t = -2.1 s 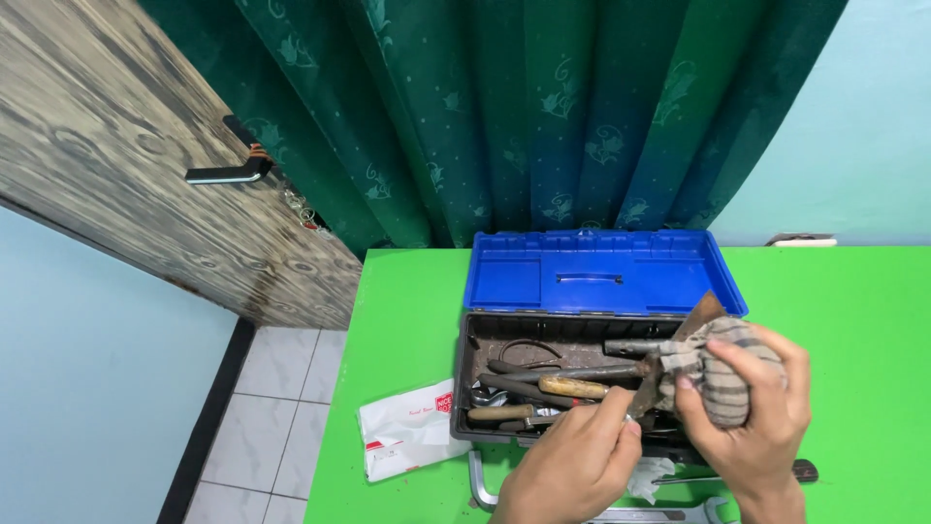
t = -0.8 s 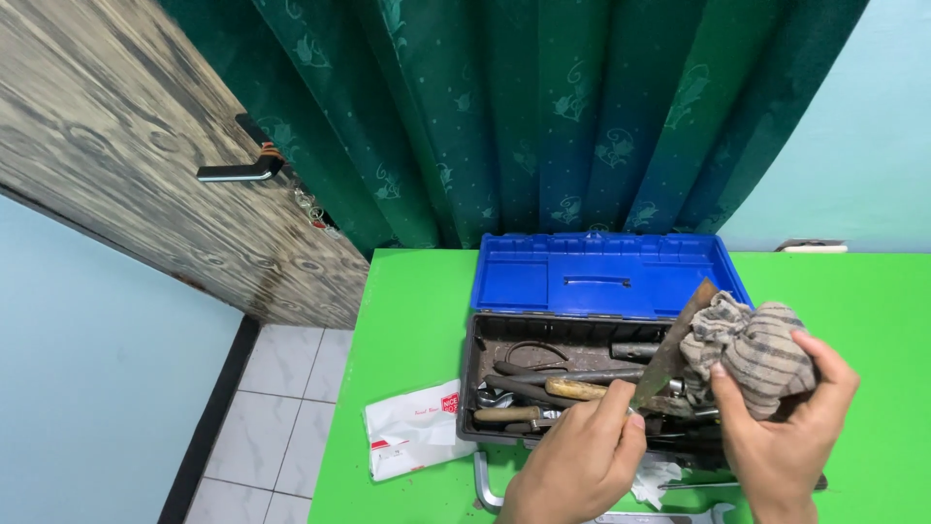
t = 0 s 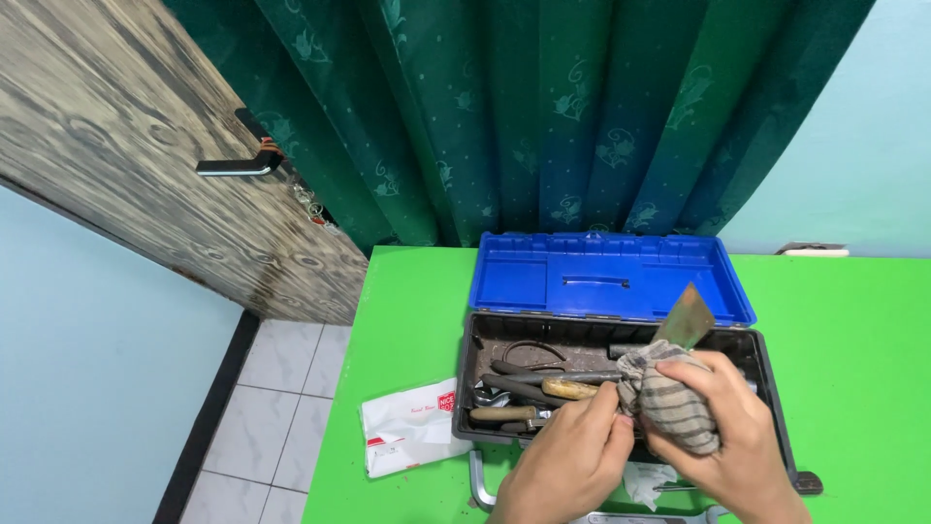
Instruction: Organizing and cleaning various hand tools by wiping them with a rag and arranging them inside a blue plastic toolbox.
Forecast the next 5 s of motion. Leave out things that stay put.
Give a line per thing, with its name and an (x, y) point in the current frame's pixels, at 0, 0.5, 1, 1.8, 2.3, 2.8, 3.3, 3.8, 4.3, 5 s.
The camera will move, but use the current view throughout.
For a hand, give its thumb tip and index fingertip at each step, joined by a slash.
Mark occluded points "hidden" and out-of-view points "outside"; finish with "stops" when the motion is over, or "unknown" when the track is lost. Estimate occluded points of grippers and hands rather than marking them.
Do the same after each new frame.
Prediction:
striped rag: (669, 393) (675, 389) (801, 370) (729, 403) (655, 368) (746, 372) (658, 364) (696, 372) (674, 407) (710, 455)
wide rusty scraper with orange handle: (678, 329) (683, 322) (660, 368) (695, 338) (695, 320) (647, 390) (604, 398) (637, 377) (643, 376) (635, 458)
left hand: (627, 417)/(618, 425) (629, 425)/(618, 426) (625, 399)/(627, 398) (629, 413)/(629, 385) (619, 407)/(607, 392) (626, 420)/(610, 403) (614, 412)/(601, 393) (621, 414)/(607, 394) (625, 418)/(612, 402) (616, 488)/(591, 465)
right hand: (648, 422)/(667, 366) (655, 413)/(680, 361) (766, 370)/(849, 345) (697, 424)/(793, 415) (638, 412)/(669, 358) (750, 394)/(821, 380) (633, 409)/(656, 353) (664, 398)/(687, 346) (645, 416)/(668, 375) (682, 475)/(690, 428)

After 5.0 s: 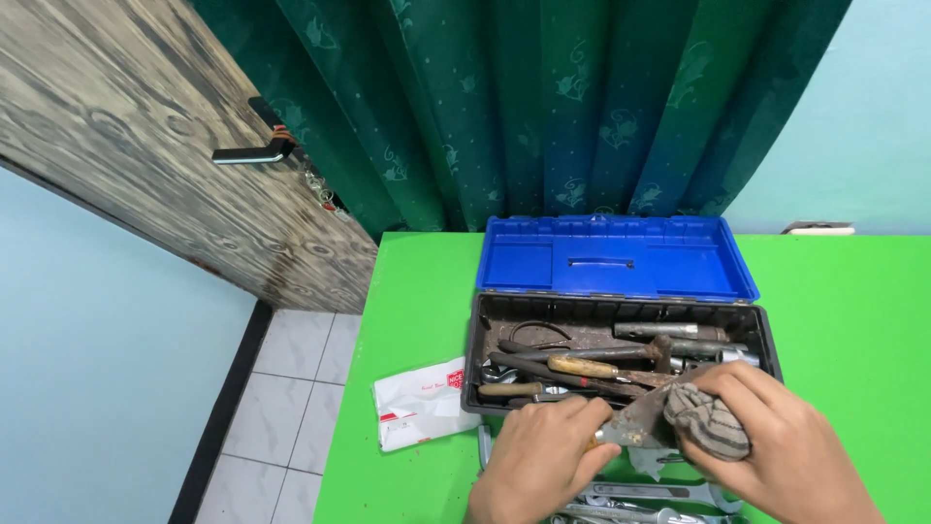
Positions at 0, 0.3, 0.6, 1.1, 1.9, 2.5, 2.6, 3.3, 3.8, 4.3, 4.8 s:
striped rag: (707, 419) (689, 476) (655, 489) (622, 475) (619, 469) (633, 477) (633, 477) (645, 480) (515, 452) (499, 448) (499, 448)
wide rusty scraper with orange handle: (634, 422) (618, 478) (596, 469) (579, 457) (577, 460) (586, 457) stops
narrow scraper with pale wooden handle: (617, 373) (617, 373) (617, 373) (617, 373) (617, 373) (617, 373) (617, 373) (617, 373) (617, 373) (591, 369) (582, 365)
rusty hammer: (611, 352) (611, 352) (611, 352) (611, 352) (611, 352) (611, 352) (611, 352) (611, 352) (611, 352) (574, 353) hidden
left hand: (616, 451)/(592, 430) (600, 493)/(587, 471) (576, 483)/(572, 458) (565, 468)/(568, 444) (570, 475)/(574, 458) (578, 384)/(583, 358) (583, 392)/(584, 373) outside/(615, 452) (506, 490)/(519, 430) (549, 383)/(555, 348) (555, 380)/(555, 356)
right hand: (680, 439)/(687, 394) (672, 498)/(671, 454) (648, 516)/(645, 460) (613, 499)/(625, 447) (611, 497)/(626, 456) (643, 424)/(646, 400) (636, 433)/(640, 412) (671, 503)/(676, 462) (643, 477)/(640, 457) (602, 387)/(595, 352) (593, 385)/(586, 353)

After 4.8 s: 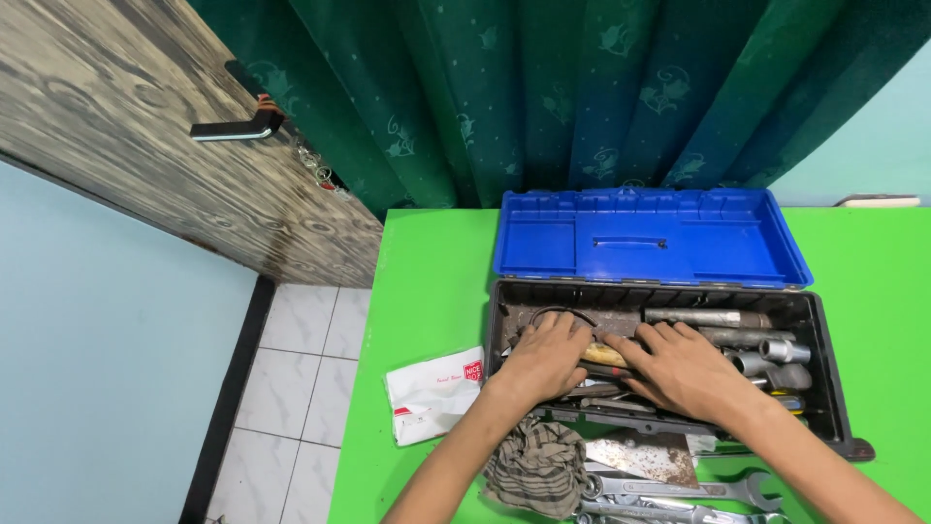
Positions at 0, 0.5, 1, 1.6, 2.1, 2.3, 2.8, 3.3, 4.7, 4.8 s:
narrow scraper with pale wooden handle: (611, 357) (597, 330) (597, 324) (608, 324) (647, 336) stops
long dark metal file: (599, 371) hidden hidden hidden (577, 368) stops
silver wrench: (649, 489) (649, 489) (649, 489) (649, 489) (649, 489) (646, 489) (648, 488) (624, 371) (610, 366) (610, 366)
left hand: (583, 374)/(581, 347) (575, 346)/(572, 324) (569, 336)/(572, 319) (588, 338)/(585, 313) (604, 492)/(616, 480) (575, 494)/(599, 465) outside/(611, 483) (573, 378)/(585, 370) (570, 470)/(578, 449) (568, 472)/(579, 448)
right hand: (624, 379)/(616, 345) (623, 347)/(616, 322) (621, 339)/(614, 318) (635, 341)/(633, 320) (678, 501)/(682, 489) (677, 511)/(685, 498) outside (662, 380)/(667, 378) (686, 513)/(674, 486) (691, 516)/(709, 494)

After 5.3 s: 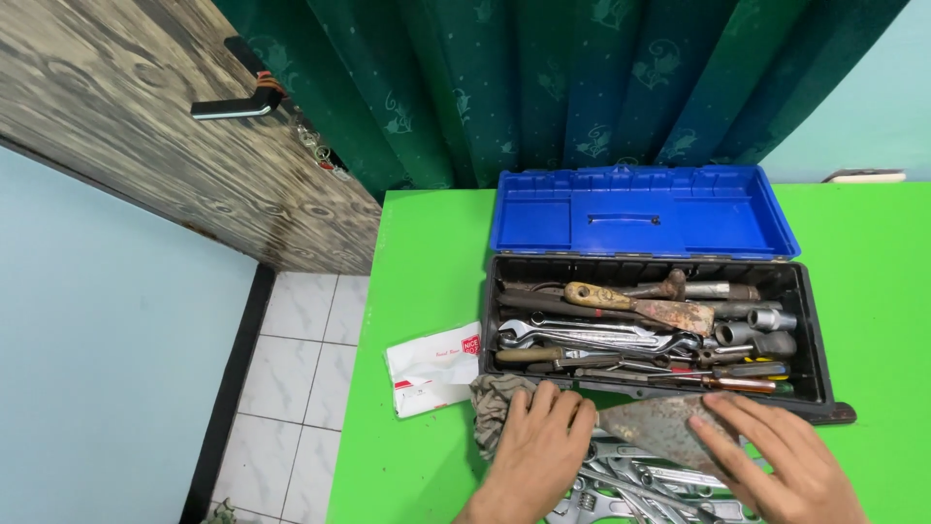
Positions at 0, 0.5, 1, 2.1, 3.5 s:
wide rusty scraper with orange handle: (628, 422) (641, 294) stops
large silver combination wrench: (640, 453) (640, 453) (649, 433) (582, 333) (608, 342)
left hand: (565, 430)/(585, 411) (577, 306)/(604, 287) (604, 403)/(612, 398) (552, 342)/(549, 343) (625, 481)/(637, 471)
right hand: (708, 457)/(698, 419) (716, 328)/(704, 283) (671, 465)/(670, 449) (610, 357)/(605, 350) (654, 508)/(658, 473)

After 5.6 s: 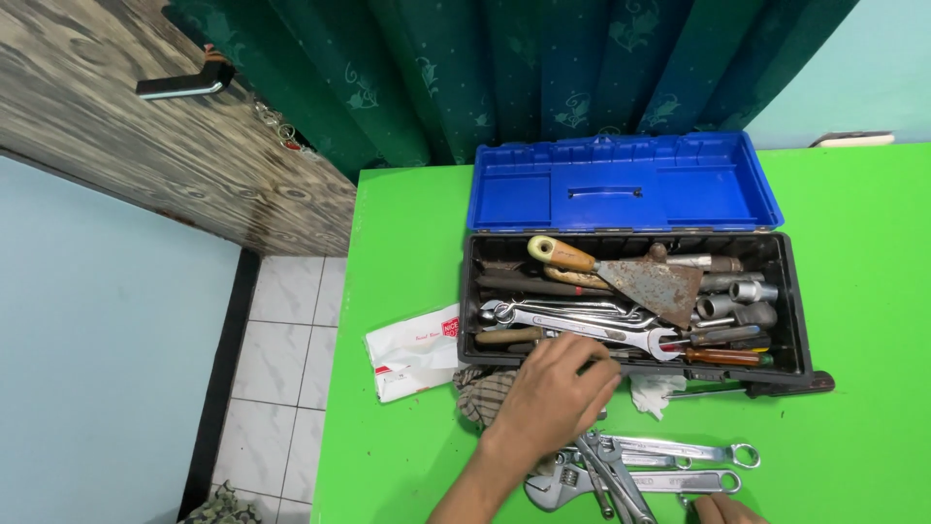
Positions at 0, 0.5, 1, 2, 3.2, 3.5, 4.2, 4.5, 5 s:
silver open-ended wrench: (618, 473) (618, 473) (618, 473) (638, 467) (638, 457) (639, 455) (555, 310) (600, 324) (600, 324)
left hand: (615, 382)/(613, 375) (587, 349)/(585, 342) (546, 329)/(542, 317) (597, 452)/(628, 432) (626, 467)/(620, 443) (633, 455)/(625, 431) (553, 320)/(543, 311) (550, 301)/(555, 287) (565, 277)/(582, 261)

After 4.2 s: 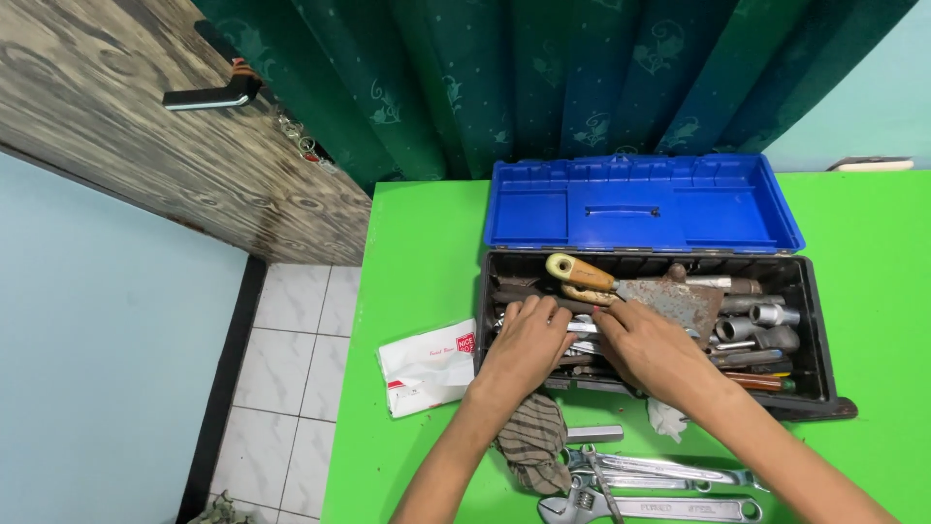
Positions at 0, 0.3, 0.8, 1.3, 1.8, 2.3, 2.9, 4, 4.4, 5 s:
wide rusty scraper with orange handle: (637, 293) (632, 289) (617, 285) (595, 285) (604, 289) stops
silver open-ended wrench: (585, 326) (638, 343) stops
bunch of silver wrenches: (652, 489) (652, 489) (652, 489) (652, 489) (651, 491) (651, 491) (662, 497) (649, 494) (651, 502) (670, 501)
left hand: (575, 335)/(564, 326) (574, 316)/(579, 302) (586, 292)/(604, 276) (559, 298)/(558, 280) (630, 501)/(627, 472) outside/(628, 486) (626, 477)/(629, 484) (622, 501)/(629, 463) (628, 497)/(630, 477) (653, 475)/(642, 482)
right hand: (603, 342)/(603, 326) (629, 328)/(627, 309) (637, 317)/(627, 287) (618, 307)/(611, 275) (652, 509)/(654, 462) (654, 517)/(647, 460) (673, 520)/(663, 460) (647, 512)/(643, 465) (656, 506)/(653, 474) (674, 509)/(685, 492)

